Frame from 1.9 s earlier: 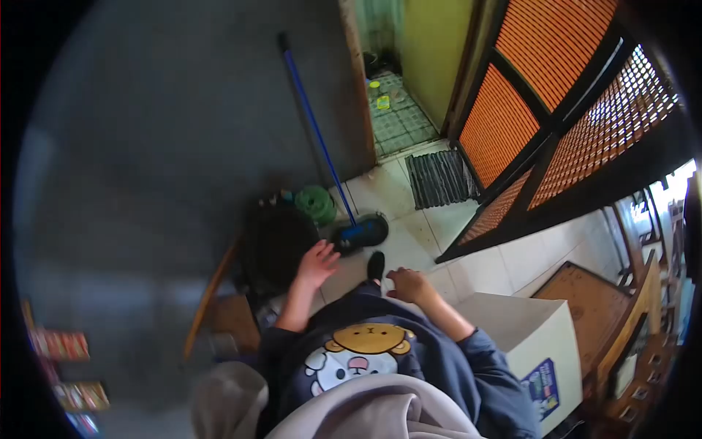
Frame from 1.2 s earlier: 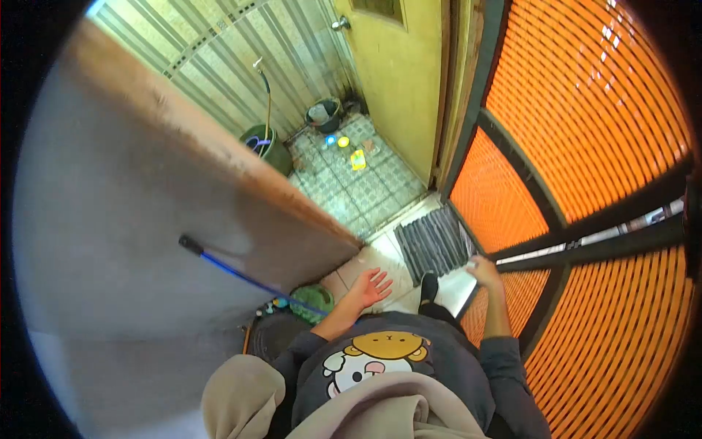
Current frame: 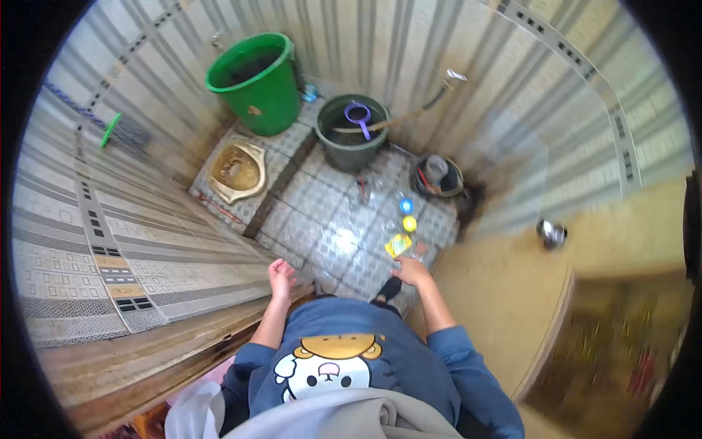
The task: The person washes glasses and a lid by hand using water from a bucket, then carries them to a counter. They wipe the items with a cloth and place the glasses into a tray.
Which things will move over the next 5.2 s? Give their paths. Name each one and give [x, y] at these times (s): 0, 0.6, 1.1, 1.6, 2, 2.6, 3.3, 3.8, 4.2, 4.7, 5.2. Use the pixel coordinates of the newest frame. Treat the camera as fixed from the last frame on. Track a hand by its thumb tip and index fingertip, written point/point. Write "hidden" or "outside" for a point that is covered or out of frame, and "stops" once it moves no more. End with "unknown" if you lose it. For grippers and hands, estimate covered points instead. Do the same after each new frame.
purple plastic water dipper: [358, 115] [358, 115] [358, 115] [358, 115] [357, 117] [366, 116] [435, 186] [448, 205] [453, 205] [455, 202] [432, 164]
clear glass mug: [391, 225] [391, 225] [391, 225] [390, 229] [389, 213] [385, 188] [426, 198] [434, 213] [437, 209] [441, 214] [421, 198]
left hand: [290, 265]/[284, 259] [355, 199]/[351, 192] [380, 227]/[387, 217] [383, 235]/[385, 230] [387, 220]/[385, 213] [384, 193]/[386, 180] [431, 201]/[430, 190] [438, 205]/[441, 207] [436, 201]/[440, 212] [439, 220]/[443, 207] [426, 190]/[425, 198]
right hand: [390, 273]/[397, 259] [414, 219]/[417, 218] [413, 200]/[415, 195] [383, 145]/[381, 143] [359, 131]/[362, 136] [368, 126]/[370, 127] [437, 198]/[442, 198] [455, 216]/[458, 219] [457, 217]/[461, 218] [457, 217]/[460, 217] [438, 190]/[439, 191]

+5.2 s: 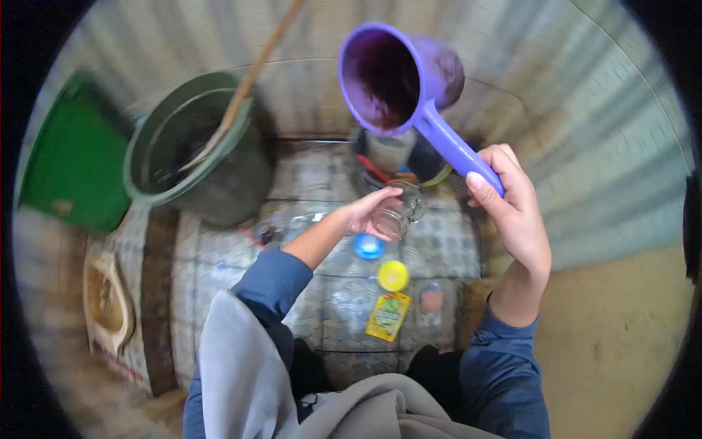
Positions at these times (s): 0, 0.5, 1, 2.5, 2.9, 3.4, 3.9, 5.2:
purple plastic water dipper: [399, 81] [161, 147] [192, 115] [148, 134] [149, 178] [149, 163] [188, 138] [477, 222]
clear glass mug: [395, 212] [250, 203] [336, 186] [221, 247] [174, 341] [188, 348] stops
blue round lid: [370, 245] [370, 245] [370, 245] [370, 245] [370, 245] [370, 245] [370, 245] [416, 223]
left hand: [399, 189]/[403, 206] [230, 192]/[257, 188] [346, 189]/[330, 170] [205, 242]/[218, 223] [179, 333]/[168, 347] [195, 341]/[182, 353] [169, 267]/[146, 266] [422, 214]/[423, 216]
right hand: [467, 172]/[468, 175] [185, 160]/[187, 147] [315, 87]/[317, 95] [260, 160]/[267, 151] [176, 169]/[183, 157] [173, 154]/[186, 140] [242, 76]/[242, 95] [487, 238]/[499, 232]

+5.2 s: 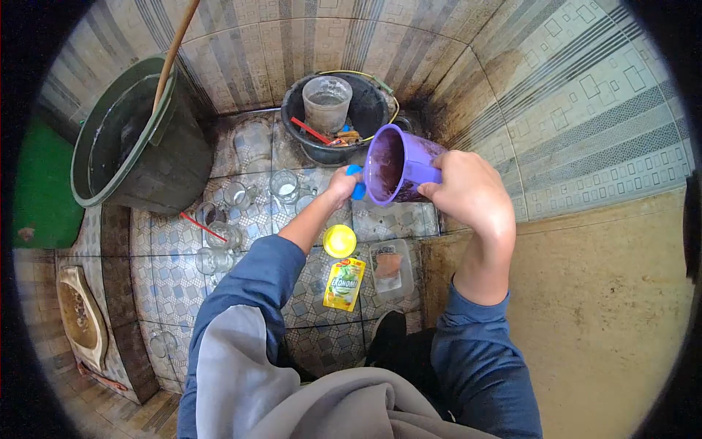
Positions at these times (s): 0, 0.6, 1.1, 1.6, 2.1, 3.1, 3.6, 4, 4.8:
purple plastic water dipper: [403, 166] [400, 164] [393, 154] [389, 144] [320, 110] [97, 155] [137, 97] [328, 161] [415, 162]
blue round lid: [355, 182] [358, 197] [358, 194] [358, 190] [303, 163] [152, 347] stops
clear glass mug: [308, 205] [308, 205] [308, 205] [308, 205] [308, 205] [308, 205] [308, 205] [312, 206] [363, 192]
left hand: [364, 172]/[366, 174] [358, 185]/[355, 177] [353, 189]/[358, 178] [347, 191]/[353, 176] [299, 160]/[293, 161] [162, 343]/[156, 345] [281, 217]/[277, 191] [322, 219]/[299, 189] [360, 165]/[371, 164]
right hand: [428, 188]/[444, 180] [429, 198]/[442, 183] [428, 192]/[429, 175] [423, 181]/[424, 170] [367, 163]/[382, 149] [112, 146]/[119, 137] [193, 66]/[200, 69] [356, 195]/[360, 175] [459, 204]/[459, 183]

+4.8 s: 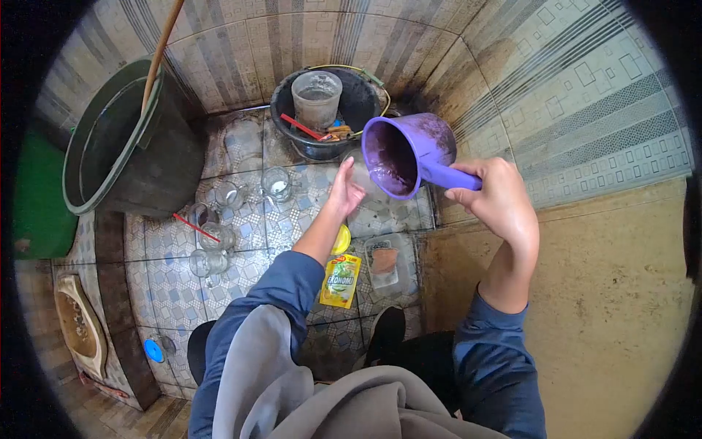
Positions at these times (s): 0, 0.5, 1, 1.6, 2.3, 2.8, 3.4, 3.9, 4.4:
purple plastic water dipper: [407, 154] [415, 136] [310, 72] [98, 146] [263, 99] [358, 136] [358, 112] [192, 61] [97, 153]
clear glass mug: [355, 187] [369, 183] [354, 181] [336, 179] [313, 177] [326, 179] [338, 178] [268, 204] [133, 368]
left hand: [352, 159]/[363, 158] [370, 166]/[374, 170] [342, 159]/[357, 165] [255, 154]/[284, 143] [295, 157]/[325, 160] [338, 167]/[346, 169] [348, 186]/[328, 166] [292, 179]/[300, 186] [152, 349]/[136, 360]
right hand: [454, 196]/[454, 174] [463, 184]/[461, 163] [388, 142]/[387, 116] [118, 149]/[119, 137] [335, 142]/[335, 115] [414, 180]/[414, 162] [413, 180]/[410, 156] [285, 112]/[290, 78] [115, 152]/[117, 137]

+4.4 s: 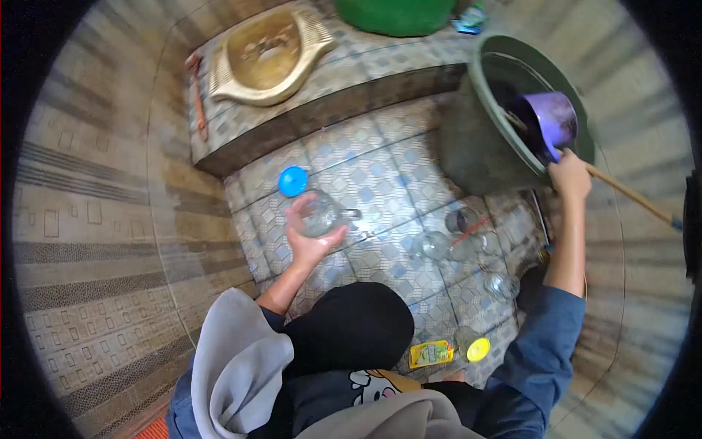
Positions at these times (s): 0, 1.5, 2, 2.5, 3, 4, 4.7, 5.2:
purple plastic water dipper: [545, 123] [599, 369] [550, 398] [554, 394] [558, 392] [525, 243] [544, 233] [577, 317]
clear glass mug: [318, 214] hidden [298, 234] stops
yellow round lid: [478, 350] [480, 354] [511, 327] [513, 333] [515, 340] [315, 194] [290, 219] [282, 224]
left hand: [346, 229]/[314, 200] [475, 357]/[499, 354] [506, 344]/[503, 341] [518, 345]/[520, 342] [522, 341]/[524, 335] [310, 213]/[310, 211] [292, 235]/[285, 227] [286, 241]/[279, 227]
right hand: [555, 161]/[563, 156] [591, 393]/[585, 392] [545, 413]/[543, 415] [547, 411]/[547, 415] [551, 410]/[551, 413] [545, 316]/[546, 316] [559, 315]/[559, 312] [565, 383]/[563, 381]

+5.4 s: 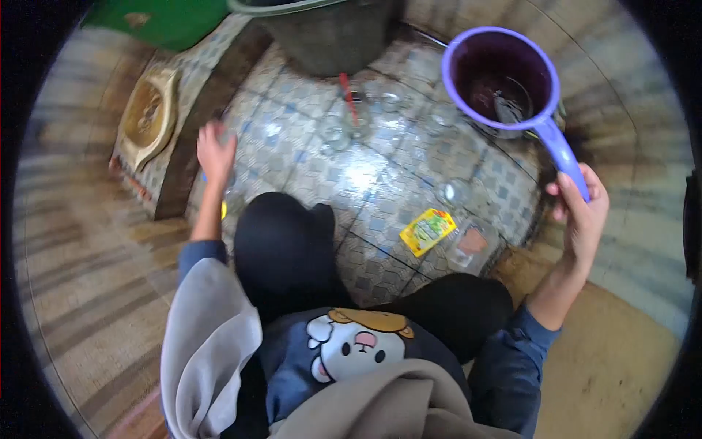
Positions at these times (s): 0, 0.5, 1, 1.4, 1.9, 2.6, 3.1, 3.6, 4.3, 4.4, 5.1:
purple plastic water dipper: [501, 81] [526, 182] [532, 168] outside outside [539, 29] [563, 171] [568, 163] [561, 157] [567, 154] [558, 51]
clear glass mug: [454, 193] [455, 192] [472, 183] [487, 157] [490, 155] [494, 154] [494, 166] [504, 165] [488, 155] [495, 164] [492, 162]
left hand: [233, 135]/[223, 128] [447, 207]/[460, 173] [469, 201]/[475, 168] [484, 118]/[502, 141] [418, 66]/[448, 80] [493, 127]/[508, 148] [497, 144]/[507, 162] [501, 179]/[509, 149] [479, 138]/[497, 155] [500, 144]/[506, 160] [501, 167]/[496, 134]
right hand: [561, 173]/[561, 173] [529, 240]/[538, 236] [531, 232]/[537, 231] [545, 100]/[556, 87] outside [594, 98]/[589, 98] [582, 206]/[583, 209] [580, 202]/[583, 202] [581, 206]/[584, 202] [582, 206]/[586, 200] [581, 132]/[589, 124]

